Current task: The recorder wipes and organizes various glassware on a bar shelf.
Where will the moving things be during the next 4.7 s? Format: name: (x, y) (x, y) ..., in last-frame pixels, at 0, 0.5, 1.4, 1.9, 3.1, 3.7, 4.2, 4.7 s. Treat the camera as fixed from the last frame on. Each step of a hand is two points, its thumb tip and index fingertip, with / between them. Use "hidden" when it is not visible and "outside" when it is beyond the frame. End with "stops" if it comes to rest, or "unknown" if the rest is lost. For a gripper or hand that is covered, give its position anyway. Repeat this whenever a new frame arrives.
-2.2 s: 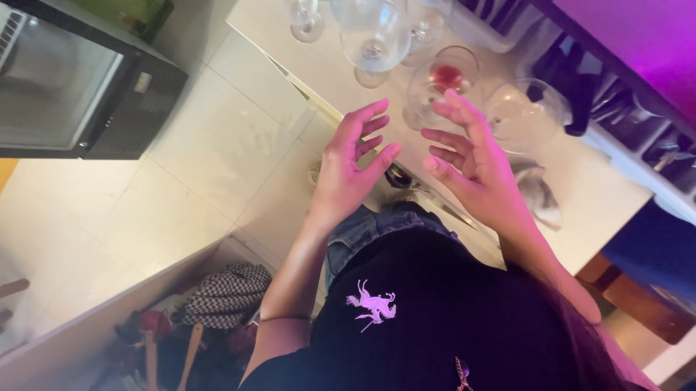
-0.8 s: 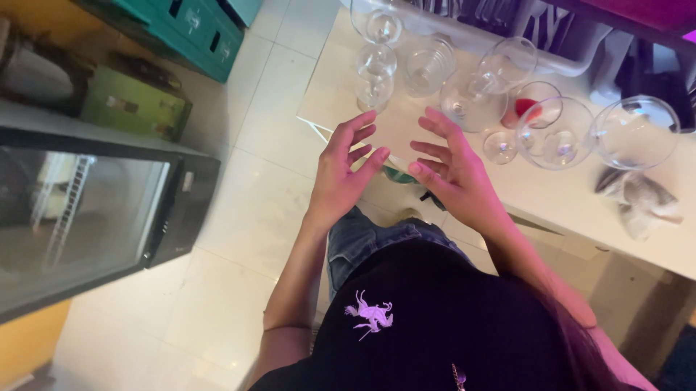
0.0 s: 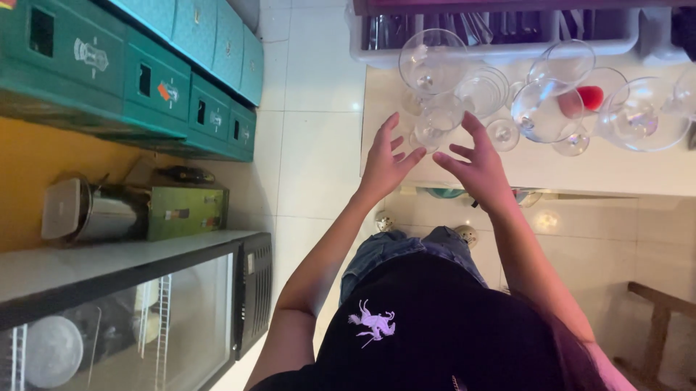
tall clear stemmed glass: (437, 119) (437, 119) (443, 125) (447, 145) (458, 158) (480, 158) (532, 183) (636, 222)
left hand: (422, 151)/(396, 114) (420, 144)/(408, 106) (428, 144)/(416, 112) (421, 172)/(412, 125) (427, 191)/(421, 139) (446, 197)/(439, 139) (511, 221)/(511, 159) (642, 257)/(648, 192)
right hand: (438, 157)/(470, 113) (418, 151)/(454, 99) (421, 147)/(444, 108) (417, 170)/(443, 128) (425, 192)/(451, 142) (443, 193)/(479, 137) (497, 215)/(540, 163) (618, 252)/(682, 203)

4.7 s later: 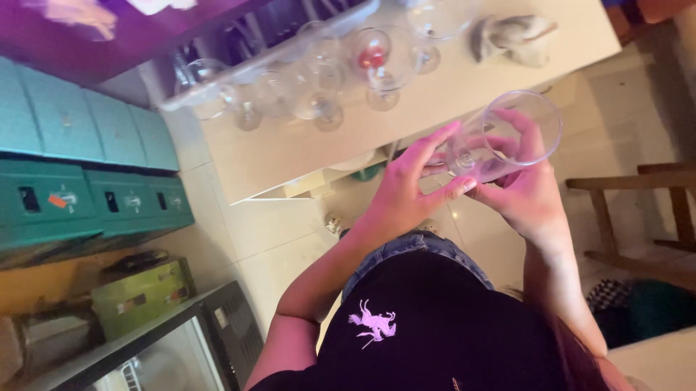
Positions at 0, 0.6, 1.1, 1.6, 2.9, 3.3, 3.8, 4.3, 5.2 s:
tall clear stemmed glass: (498, 138) (586, 108) (605, 45) outside outside outside outside outside outside
left hand: (470, 185)/(454, 122) (549, 157)/(533, 92) (565, 106)/(541, 37) outside outside outside outside outside outside
right hand: (460, 185)/(493, 116) (534, 160)/(563, 95) (545, 114)/(576, 39) outside outside outside outside outside outside

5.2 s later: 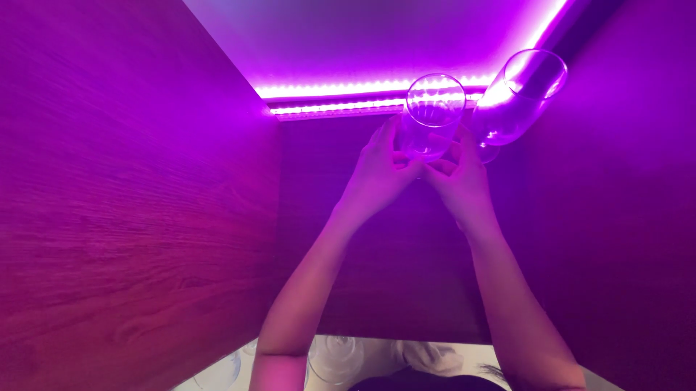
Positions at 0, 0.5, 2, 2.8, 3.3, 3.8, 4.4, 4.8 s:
tall clear stemmed glass: (431, 119) (434, 105) hidden hidden hidden hidden hidden hidden
left hand: (424, 161)/(398, 112) (430, 141)/(401, 97) outside outside outside outside outside outside
right hand: (416, 161)/(453, 117) (415, 155)/(451, 111) outside/(438, 383) outside outside outside outside outside

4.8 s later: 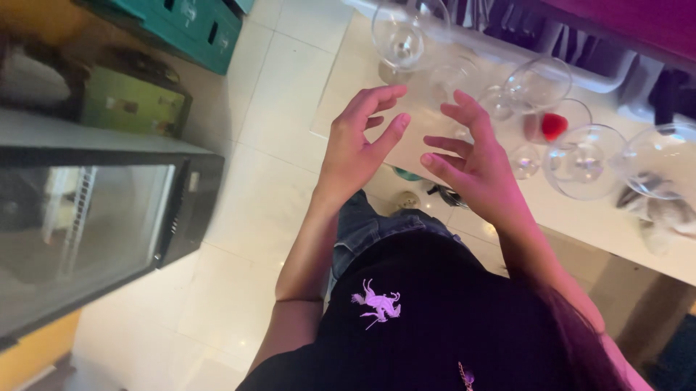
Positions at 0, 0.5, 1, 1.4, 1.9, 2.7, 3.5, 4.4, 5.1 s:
clear wide-bowled margarita glass: (408, 39) (408, 39) (408, 39) (345, 51) (334, 56) (334, 86) (551, 258) (669, 294) outside
left hand: (406, 119)/(402, 87) (342, 83)/(339, 35) (342, 100)/(341, 39) (349, 96)/(352, 39) (338, 99)/(342, 48) (332, 136)/(341, 73) (493, 270)/(520, 212) (590, 304)/(622, 236) outside
right hand: (427, 160)/(458, 95) (372, 117)/(440, 77) (332, 104)/(408, 66) (330, 92)/(391, 58) (322, 98)/(385, 65) (312, 144)/(398, 100) (479, 280)/(577, 264) (552, 293)/(688, 290) outside

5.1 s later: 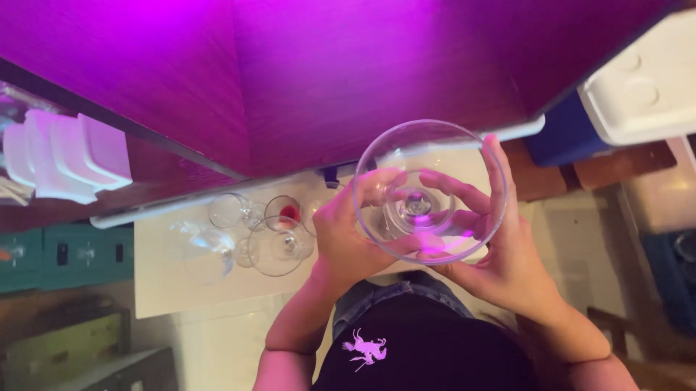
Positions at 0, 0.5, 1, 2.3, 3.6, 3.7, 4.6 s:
clear wide-bowled margarita glass: (427, 197) (366, 113) (304, 71) outside outside outside outside
left hand: (430, 237)/(393, 169) (382, 166)/(332, 110) (333, 129)/(288, 81) (319, 63)/(286, 18) outside outside outside
right hand: (421, 257)/(496, 136) (386, 187)/(430, 45) (334, 150)/(368, 2) (311, 60)/outside outside outside outside

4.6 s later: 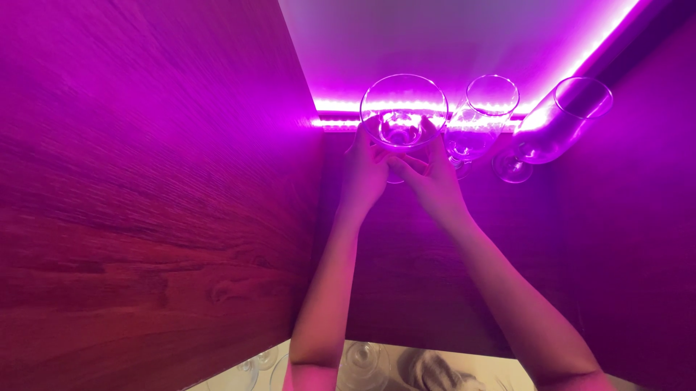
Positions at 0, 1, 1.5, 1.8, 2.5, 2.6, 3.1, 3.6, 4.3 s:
clear wide-bowled margarita glass: (402, 118) (402, 132) hidden hidden hidden hidden hidden hidden hidden
left hand: (390, 146)/(379, 118) (397, 272)/(381, 222) outside/(401, 371) outside outside outside outside outside outside
right hand: (395, 162)/(426, 118) (408, 275)/(435, 210) outside/(447, 341) outside outside outside outside outside outside/(289, 387)

